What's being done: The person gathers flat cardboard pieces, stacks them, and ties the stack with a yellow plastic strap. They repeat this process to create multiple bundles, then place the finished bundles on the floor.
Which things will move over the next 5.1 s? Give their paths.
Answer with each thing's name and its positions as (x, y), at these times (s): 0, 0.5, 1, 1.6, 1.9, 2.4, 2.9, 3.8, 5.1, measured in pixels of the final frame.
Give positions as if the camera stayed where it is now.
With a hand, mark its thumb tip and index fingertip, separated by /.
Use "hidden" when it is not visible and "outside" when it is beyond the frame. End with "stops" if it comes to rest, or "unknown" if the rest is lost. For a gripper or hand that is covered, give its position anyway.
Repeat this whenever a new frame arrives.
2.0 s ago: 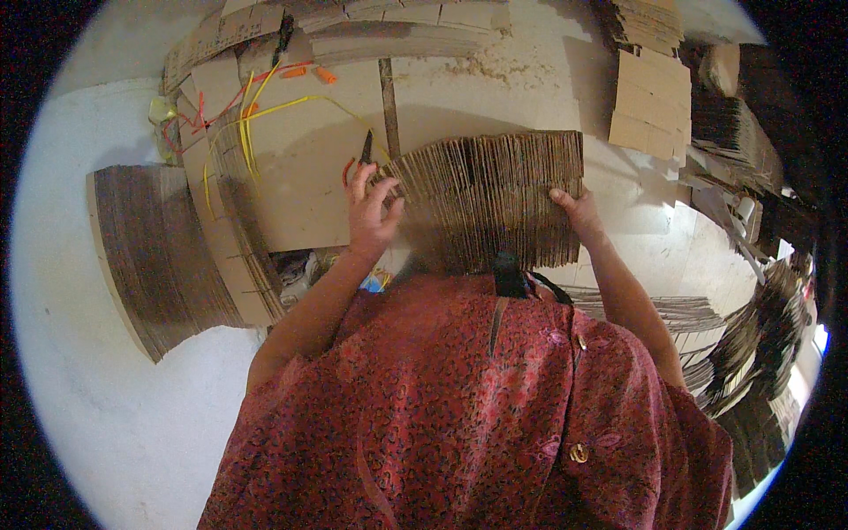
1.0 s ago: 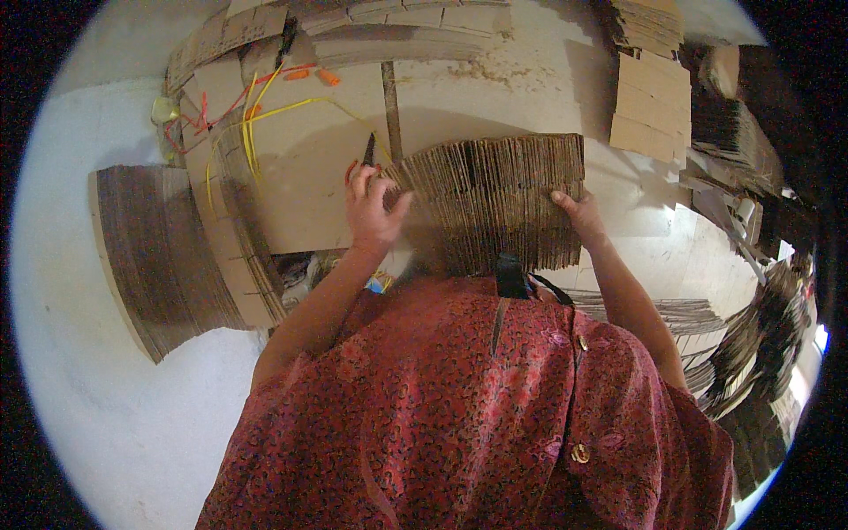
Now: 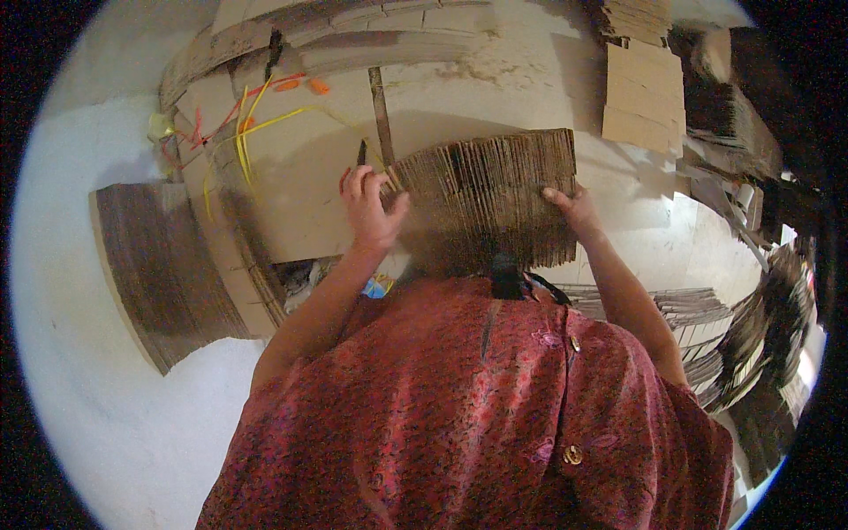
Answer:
left hand: (401, 194)/(387, 177) (413, 189)/(403, 176) (409, 192)/(411, 173) (419, 188)/(409, 175) (419, 190)/(418, 174) (421, 191)/(418, 177) (426, 190)/(416, 174) (437, 185)/(433, 168) (446, 186)/(449, 167)

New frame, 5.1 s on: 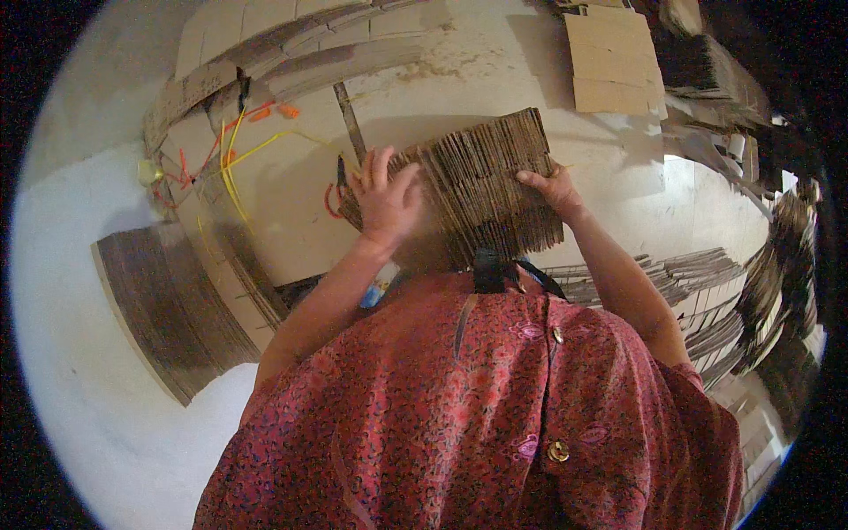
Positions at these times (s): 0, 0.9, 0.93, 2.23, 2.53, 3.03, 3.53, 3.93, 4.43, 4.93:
left hand: (416, 189)/(414, 169) (427, 181)/(421, 165) (429, 179)/(422, 165) (437, 176)/(429, 156) (436, 176)/(432, 157) (448, 172)/(436, 149) (447, 171)/(446, 152) (459, 170)/(447, 153) (456, 172)/(457, 152) (451, 170)/(445, 154)

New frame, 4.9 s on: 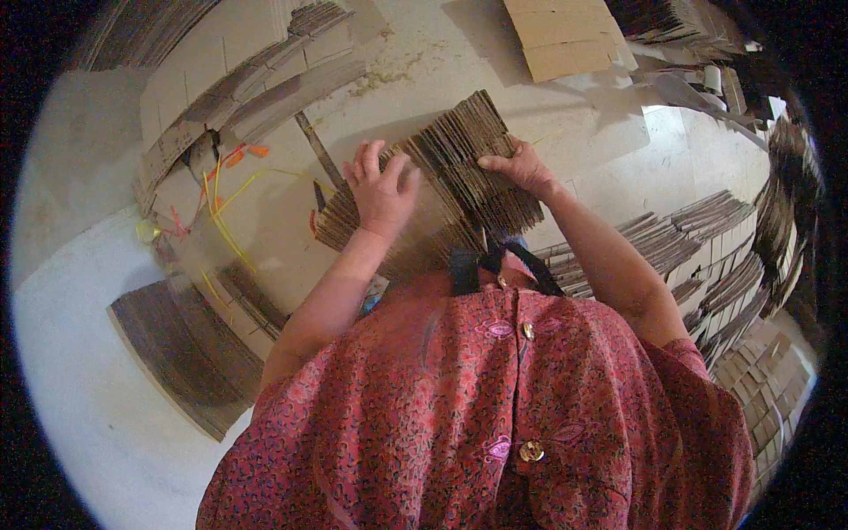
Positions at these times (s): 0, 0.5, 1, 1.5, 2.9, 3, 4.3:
left hand: (415, 174)/(405, 159) (423, 178)/(406, 162) (418, 182)/(400, 162) (426, 173)/(400, 160) (440, 173)/(418, 151) (440, 173)/(418, 152) (453, 164)/(448, 132)

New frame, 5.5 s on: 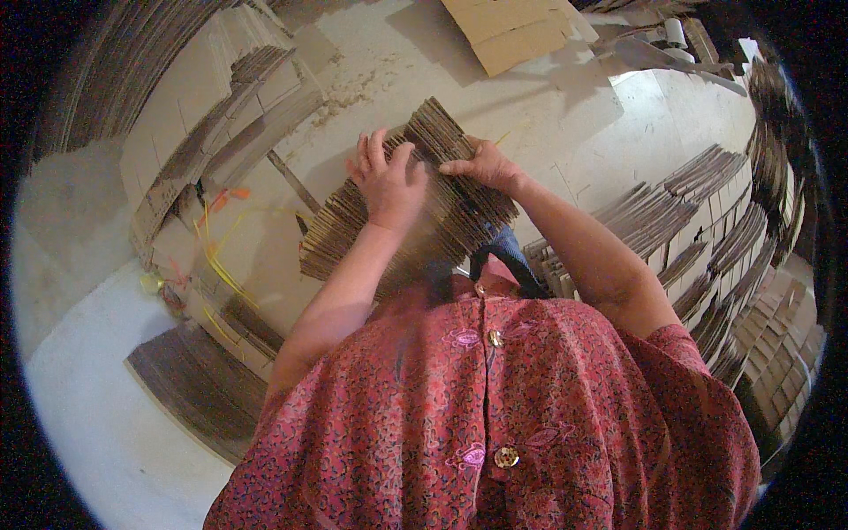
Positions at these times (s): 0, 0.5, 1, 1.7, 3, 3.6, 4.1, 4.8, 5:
thin bunch of flat cardboard pieces: (464, 159) (466, 159) (463, 157) (463, 157) (460, 155) (463, 154) (556, 100) outside outside
left hand: (420, 165)/(411, 149) (432, 158)/(405, 147) (424, 164)/(398, 150) (423, 167)/(415, 137) (427, 161)/(400, 150) (418, 166)/(396, 153) (418, 161)/(394, 134) (422, 167)/(397, 142) (425, 168)/(398, 143)
right hand: (443, 170)/(444, 148) (443, 171)/(444, 147) (443, 169)/(443, 148) (444, 168)/(444, 149) (449, 166)/(448, 151) (459, 165)/(457, 154) (551, 134)/(566, 112) (505, 9)/outside (470, 13)/outside

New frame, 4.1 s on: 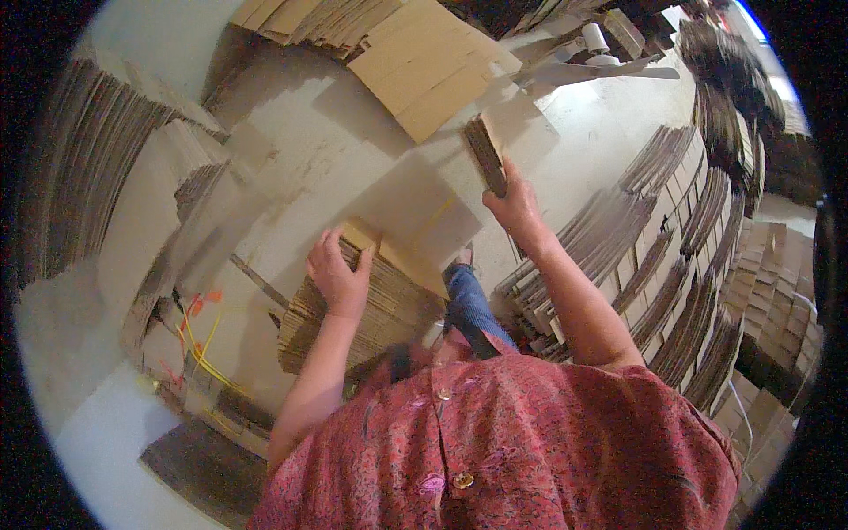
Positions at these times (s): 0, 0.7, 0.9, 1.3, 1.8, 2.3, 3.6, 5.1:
thick stack of flat cardboard pieces: (360, 307) (363, 293) (356, 295) (343, 303) (360, 297) (324, 220) (337, 220) (363, 221)
thin bunch of flat cardboard pieces: (488, 156) (441, 51) (421, 58) (404, 85) stops
left hand: (367, 250)/(338, 230) (372, 256)/(343, 237) (374, 256)/(344, 238) (346, 294)/(303, 278) (318, 327)/(337, 310) (289, 298)/(305, 270) (283, 260)/(309, 234) (318, 267)/(337, 251)
right hand: (489, 193)/(500, 164) (423, 69)/(430, 39) (390, 81)/(396, 53) (375, 269)/(382, 238) (382, 241)/(377, 237) (402, 192)/(384, 170) (370, 174)/(364, 155) (406, 196)/(398, 170)

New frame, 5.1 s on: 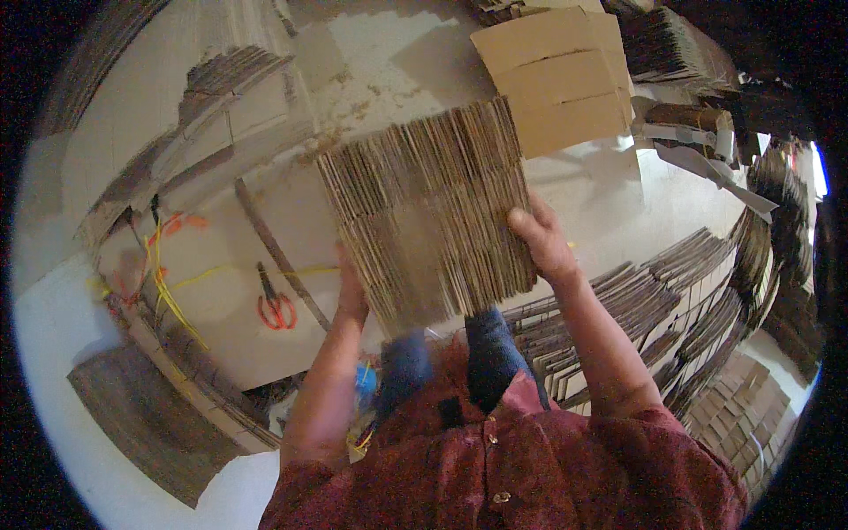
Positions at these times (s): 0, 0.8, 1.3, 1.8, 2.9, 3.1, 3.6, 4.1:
thick stack of flat cardboard pieces: (431, 215) (430, 216) (508, 187) (364, 307) (438, 274) (426, 296) (407, 302) (410, 311)
left hand: (344, 242)/(373, 231) (362, 236)/(359, 211) (462, 240)/(383, 181) (304, 351)/(310, 330) (385, 303)/(386, 285) (386, 334)/(380, 313) (375, 352)/(369, 338) (339, 300)/(311, 261)
right hand: (513, 219)/(507, 178) (494, 207)/(489, 176) (612, 193)/(596, 170) (417, 327)/(440, 255) (488, 286)/(491, 247) (477, 316)/(484, 267) (466, 329)/(471, 273) (466, 328)/(473, 271)

